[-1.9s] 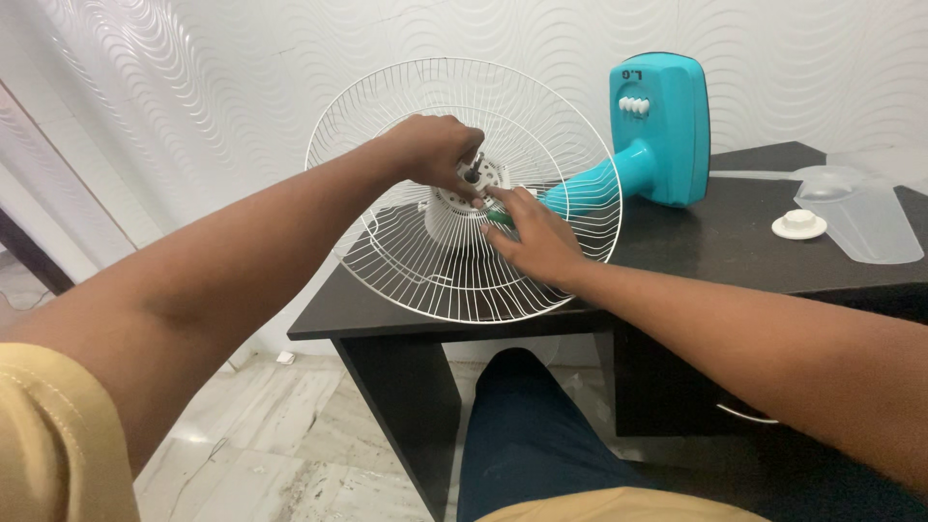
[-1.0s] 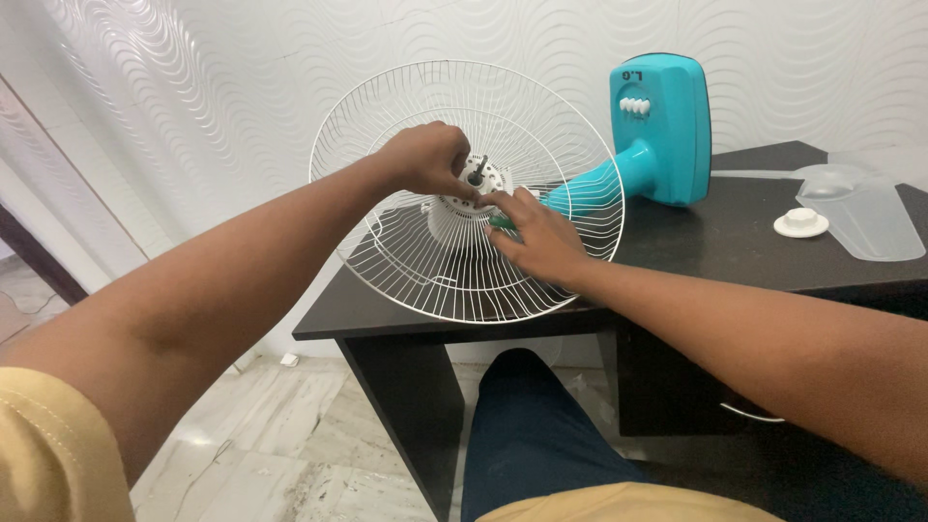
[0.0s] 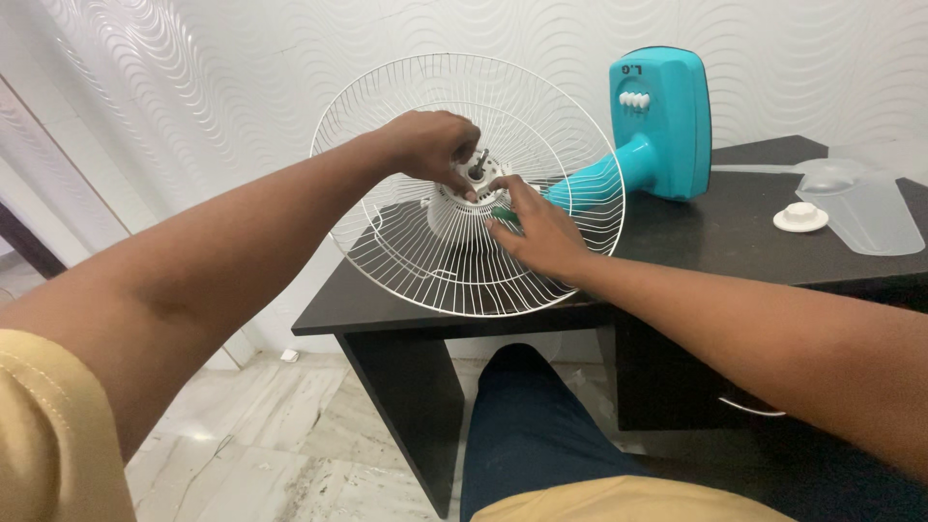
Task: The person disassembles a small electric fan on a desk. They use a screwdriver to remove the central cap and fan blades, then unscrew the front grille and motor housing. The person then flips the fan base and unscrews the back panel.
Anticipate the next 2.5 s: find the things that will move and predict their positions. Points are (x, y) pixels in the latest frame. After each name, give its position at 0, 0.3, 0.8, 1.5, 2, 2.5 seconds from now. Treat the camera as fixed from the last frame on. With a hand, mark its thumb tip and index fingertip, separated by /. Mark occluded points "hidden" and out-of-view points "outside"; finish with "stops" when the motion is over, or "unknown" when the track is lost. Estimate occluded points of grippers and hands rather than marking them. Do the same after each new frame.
white plastic lock nut: (473, 170) (474, 169) (475, 165) (473, 167) (476, 166) (311, 102)
left hand: (463, 201)/(461, 162) (460, 196)/(493, 175) (472, 193)/(473, 164) (468, 199)/(464, 160) (467, 193)/(475, 168) (318, 104)/(331, 83)
right hand: (487, 223)/(496, 186) (487, 229)/(477, 199) (490, 227)/(496, 198) stops

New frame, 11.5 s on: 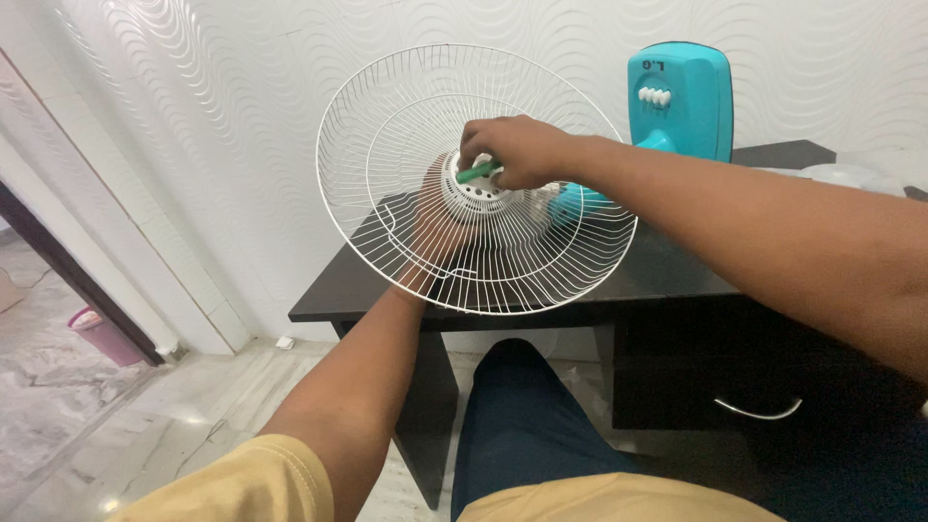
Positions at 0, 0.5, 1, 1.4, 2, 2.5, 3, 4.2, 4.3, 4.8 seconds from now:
white wire fan grille: (476, 178) (476, 178) (476, 178) (476, 178) (476, 178) (476, 178) (476, 178) (500, 146) (508, 110) (508, 90)
white fan motor: hidden hidden (473, 192) (474, 199) (471, 200) (476, 196) (478, 195) (468, 201) (460, 200) (450, 223)
green screwdriver: (477, 171) (482, 172) (479, 165) (486, 181) (486, 172) (486, 165) (533, 100) (705, 105) (722, 88) (726, 75)
white plastic lock nut: hidden hidden hidden hidden hidden (494, 156) (521, 125) hidden hidden hidden
right hand: (492, 194)/(466, 173) (490, 199)/(478, 161) (487, 195)/(484, 162) (504, 190)/(473, 170) (496, 202)/(475, 165) (479, 183)/(491, 164) (514, 122)/(504, 123) (669, 139)/(665, 145) (682, 125)/(676, 136) (681, 112)/(676, 121)

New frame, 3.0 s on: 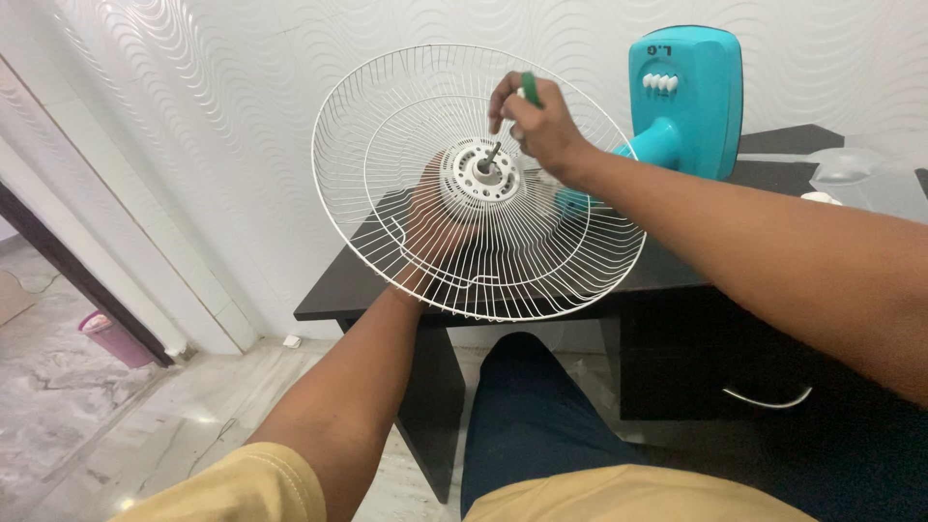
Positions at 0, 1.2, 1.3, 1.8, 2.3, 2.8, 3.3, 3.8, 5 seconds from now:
white wire fan grille: (480, 180) (499, 138) (505, 101) (504, 81) (475, 169) (506, 208) (492, 199) (498, 198) (530, 168)
white fan motor: (477, 188) (468, 195) (460, 194) (451, 217) (460, 202) stops
green screwdriver: (531, 90) (708, 91) (724, 73) (728, 59) (652, 78) (572, 129) (786, 177) (788, 67) hidden
white plastic lock nut: (519, 116) hidden hidden hidden hidden (632, 192) (611, 194) stops
round white fan cap: (819, 199) (819, 199) (819, 199) (819, 199) (811, 208) (806, 214) (803, 217) (767, 120) (651, 164)
translucent fan blades: (858, 174) (858, 174) (858, 174) (858, 174) (858, 174) (858, 174) (858, 174) (858, 174) outside
left hand: (501, 219)/(463, 158) (489, 223)/(465, 174) (476, 229)/(460, 181) (403, 237)/(420, 182) (335, 205)/(359, 197) (357, 236)/(404, 215) (352, 232)/(394, 213) (361, 230)/(400, 212) (369, 217)/(413, 198)
right hand: (513, 113)/(502, 115) (671, 127)/(667, 134) (684, 113)/(678, 124) (683, 99)/(678, 109) (630, 95)/(669, 107) (552, 144)/(576, 145) (770, 214)/(803, 183) (742, 118)/(785, 103) (875, 31)/(896, 32)

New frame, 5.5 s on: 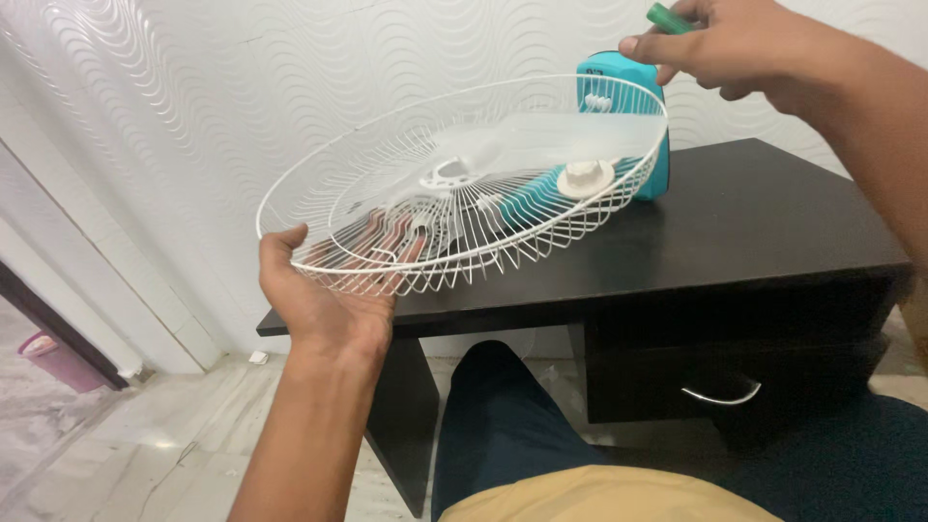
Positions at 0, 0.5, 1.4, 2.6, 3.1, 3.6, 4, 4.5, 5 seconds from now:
white wire fan grille: (458, 180) (538, 21) (890, 191) (754, 208) stops
teal fan base: (618, 133) (618, 133) (599, 143) (574, 148) (569, 169) (568, 182) (579, 169) (571, 170) (548, 181)
white fan motor: (420, 215) (420, 215) (420, 215) (407, 224) (383, 223) stops
green screwdriver: (670, 20) hidden hidden (686, 53) (578, 115) (569, 84) (581, 88) (557, 106) (536, 81)
left hand: (297, 228)/(348, 217) outside/(393, 14) (529, 208)/(512, 188) (434, 233)/(416, 197) (396, 234)/(391, 198) (406, 227)/(384, 200) (393, 224)/(371, 198) (400, 241)/(385, 207) (492, 211)/(467, 178)
right hand: (626, 60)/(657, 64) outside (712, 124)/(736, 136) (644, 80)/(664, 53) (568, 140)/(565, 59) (538, 124)/(560, 74) (562, 116)/(565, 68) (547, 119)/(556, 70) (509, 85)/(517, 90)

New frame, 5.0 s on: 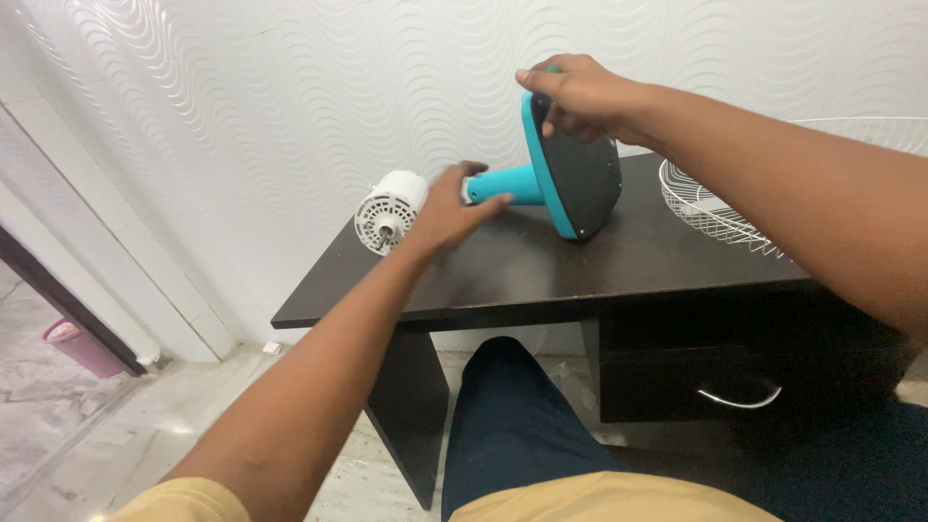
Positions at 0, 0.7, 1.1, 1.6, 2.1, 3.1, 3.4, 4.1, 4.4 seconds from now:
teal fan base: (563, 174) (541, 139) (529, 132) (528, 135) (532, 139) (534, 138) stops
green screwdriver: (552, 71) (610, 190) (577, 196) (574, 212) (567, 216) (559, 220) (565, 223) (570, 220) (565, 226)
left hand: (505, 204)/(480, 171) (543, 195)/(524, 183) (530, 185)/(518, 178) (528, 184)/(517, 179) (521, 175)/(512, 178) (519, 174)/(514, 179) (523, 169)/(519, 175) (520, 170)/(514, 181) (529, 172)/(507, 173)
right hand: (525, 75)/(533, 81) (599, 172)/(586, 194) (574, 203)/(571, 192) (566, 214)/(562, 212) (565, 218)/(562, 215) (558, 220)/(559, 223) (564, 224)/(562, 225) (560, 220)/(562, 218) (557, 225)/(562, 222)

